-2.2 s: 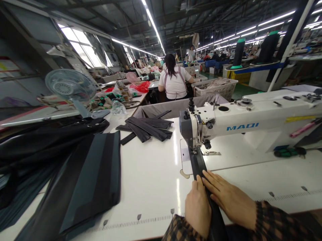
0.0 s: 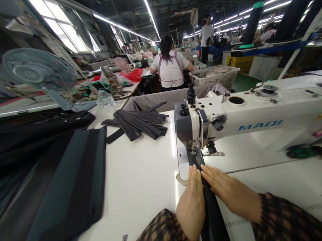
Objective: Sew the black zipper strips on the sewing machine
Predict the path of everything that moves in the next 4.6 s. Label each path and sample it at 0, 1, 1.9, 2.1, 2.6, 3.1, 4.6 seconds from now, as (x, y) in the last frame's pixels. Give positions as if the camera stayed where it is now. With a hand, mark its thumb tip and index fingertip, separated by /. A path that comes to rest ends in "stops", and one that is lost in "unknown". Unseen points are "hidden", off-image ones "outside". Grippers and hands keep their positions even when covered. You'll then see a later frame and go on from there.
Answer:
black zipper strip: (206, 191) (208, 191) (207, 190) (209, 192) (210, 198) (211, 205) (206, 194)
left hand: (195, 191)/(199, 172) (202, 190)/(201, 174) (204, 193)/(202, 174) (202, 182)/(200, 167) (199, 175)/(200, 164) (202, 187)/(202, 173) (203, 204)/(201, 180)
right hand: (215, 188)/(201, 175) (213, 197)/(202, 180) (213, 194)/(201, 177) (211, 192)/(200, 175) (210, 187)/(199, 173) (214, 200)/(203, 183) (216, 233)/(207, 199)

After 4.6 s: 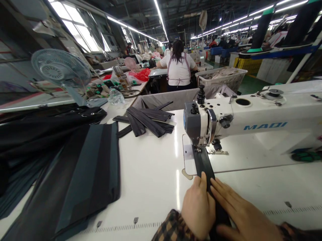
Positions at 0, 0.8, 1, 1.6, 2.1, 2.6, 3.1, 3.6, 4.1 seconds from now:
black zipper strip: (209, 184) (213, 191) (211, 189) (208, 184) (209, 185) (204, 174) (202, 168) (202, 165) (202, 164)
left hand: (207, 192)/(205, 172) (209, 198)/(211, 197) (208, 200)/(208, 188) (210, 211)/(205, 169) (209, 201)/(205, 168) (205, 187)/(203, 163) (200, 177)/(202, 161) (197, 182)/(202, 176) (204, 186)/(205, 184)
right hand: (218, 217)/(210, 188) outside/(217, 221) (229, 210)/(216, 196) (219, 189)/(208, 175) (217, 186)/(206, 171) (213, 178)/(203, 164) (211, 173)/(202, 162) (212, 183)/(206, 181) (212, 183)/(206, 182)

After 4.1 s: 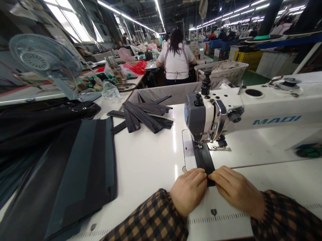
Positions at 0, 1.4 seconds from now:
black zipper strip: (204, 163) (201, 149)
left hand: (208, 186)/(209, 184) (199, 165)/(205, 159)
right hand: (217, 183)/(209, 182) (208, 164)/(204, 164)

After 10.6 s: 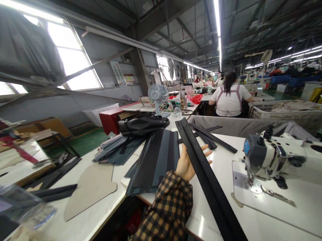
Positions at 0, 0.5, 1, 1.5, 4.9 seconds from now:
black zipper strip: (207, 179) (202, 178) (216, 190) (215, 163) (227, 183)
left hand: (187, 145)/(202, 142) (185, 134)/(190, 132) (185, 136)/(196, 137) (207, 152)/(203, 145) (213, 162)/(214, 160)

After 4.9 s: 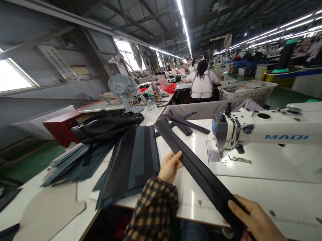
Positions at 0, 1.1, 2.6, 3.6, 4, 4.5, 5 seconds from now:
black zipper strip: (197, 170) (201, 166) (190, 175) (190, 176) (190, 177) (189, 177) (190, 174)
left hand: (183, 154)/(185, 150) (235, 173)/(240, 171) (196, 220)/(196, 208) (194, 217)/(194, 210) (195, 220)/(193, 206) (198, 225)/(191, 210) (198, 216)/(189, 203)
right hand: (229, 206)/(223, 216) (247, 184)/(238, 193) (194, 186)/(192, 186) (196, 204)/(191, 201) (194, 203)/(190, 205) (192, 211)/(192, 210) (195, 208)/(196, 206)

